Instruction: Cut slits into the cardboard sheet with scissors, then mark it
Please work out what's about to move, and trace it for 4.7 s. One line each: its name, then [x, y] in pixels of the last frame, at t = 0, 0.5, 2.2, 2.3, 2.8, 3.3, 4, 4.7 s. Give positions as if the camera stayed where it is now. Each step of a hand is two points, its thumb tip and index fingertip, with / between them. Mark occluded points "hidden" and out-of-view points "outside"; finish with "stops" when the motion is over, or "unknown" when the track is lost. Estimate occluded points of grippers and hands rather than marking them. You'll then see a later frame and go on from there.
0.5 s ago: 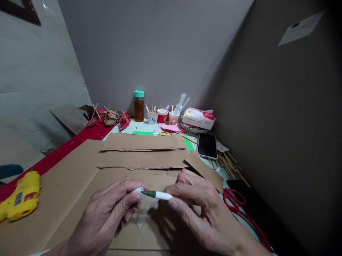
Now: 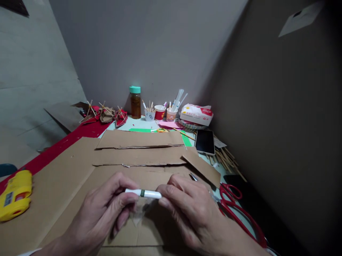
white dual-tip marker with green and yellow tips: [157, 195] [145, 205] [119, 168] [120, 171] [126, 189] [158, 220] [123, 175] [123, 173]
white cap for the green tip: [133, 193] [120, 197] [97, 150] [102, 151] [133, 152] [172, 202] [113, 150] [100, 160]
white cap for the yellow tip: hidden hidden [160, 194] [161, 188] [172, 186] [172, 212] [174, 180] [171, 185]
left hand: [137, 187]/[133, 200] [150, 200]/[138, 201] [128, 168]/[119, 165] [130, 168]/[122, 168] [136, 172]/[129, 196] [164, 230]/[157, 251] [132, 173]/[127, 169] [126, 161]/[122, 169]
right hand: [162, 201]/[157, 203] [152, 208]/[151, 222] [151, 192]/[147, 209] [159, 185]/[148, 194] [168, 172]/[172, 185] [149, 214]/[153, 218] [165, 175]/[164, 185] [173, 172]/[165, 187]

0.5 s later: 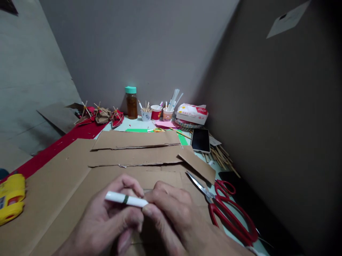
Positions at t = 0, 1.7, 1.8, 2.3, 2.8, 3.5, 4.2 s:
white dual-tip marker with green and yellow tips: [140, 203] [113, 168] [115, 171] [121, 189] [152, 217] [118, 175] [118, 173]
white cap for the green tip: [115, 197] [91, 151] [96, 151] [128, 152] [166, 199] [107, 150] [94, 160]
white cap for the yellow tip: hidden [155, 192] [156, 186] [166, 184] [165, 208] [169, 178] [165, 183]
left hand: [144, 198]/[133, 200] [122, 168]/[114, 165] [124, 167]/[117, 168] [131, 171]/[124, 196] [158, 226]/[152, 247] [126, 172]/[122, 169] [121, 162]/[118, 169]
right hand: [146, 206]/[146, 219] [146, 191]/[142, 207] [154, 183]/[144, 192] [162, 170]/[166, 183] [142, 211]/[148, 215] [159, 173]/[159, 184] [167, 170]/[160, 185]

